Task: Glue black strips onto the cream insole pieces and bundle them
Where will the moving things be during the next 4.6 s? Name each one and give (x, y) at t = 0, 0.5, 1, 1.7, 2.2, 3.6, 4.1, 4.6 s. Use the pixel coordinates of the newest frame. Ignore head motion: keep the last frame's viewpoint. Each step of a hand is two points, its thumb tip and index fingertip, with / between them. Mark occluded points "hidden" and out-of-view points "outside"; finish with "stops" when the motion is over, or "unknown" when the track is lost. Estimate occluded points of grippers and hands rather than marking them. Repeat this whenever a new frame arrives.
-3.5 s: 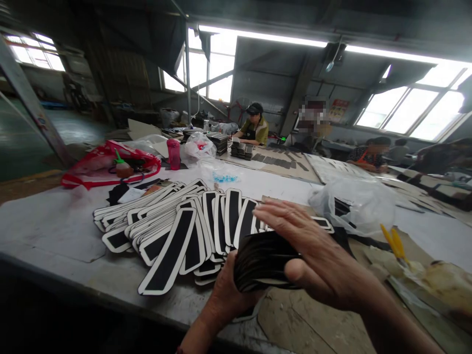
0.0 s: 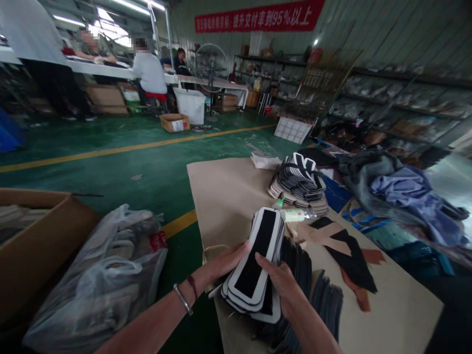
stack of cream insole pieces with black strips: (255, 262) (255, 260) (263, 267) (271, 272) (270, 272) hidden hidden hidden
left hand: (250, 243)/(260, 248) (254, 249)/(255, 246) (267, 261)/(262, 254) (267, 247)/(258, 234) unknown

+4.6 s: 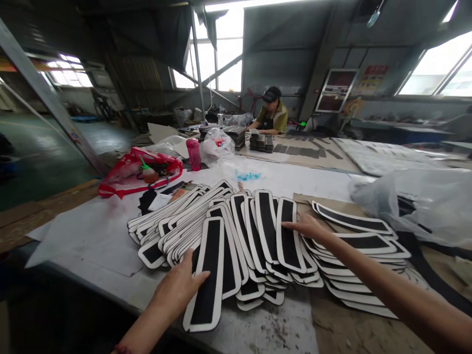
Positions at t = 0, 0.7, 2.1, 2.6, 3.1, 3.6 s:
stack of cream insole pieces with black strips: (247, 241) (246, 248) (241, 247) (237, 272) (238, 274) (233, 269)
left hand: (204, 268)/(192, 248) (219, 254)/(208, 247) (246, 257)/(211, 244) (208, 281)/(174, 243) (222, 287)/(196, 252) (217, 288)/(201, 250)
right hand: (282, 222)/(290, 215) (266, 222)/(285, 205) (228, 238)/(217, 201) (244, 270)/(220, 244) (248, 291)/(222, 245) (270, 273)/(249, 245)

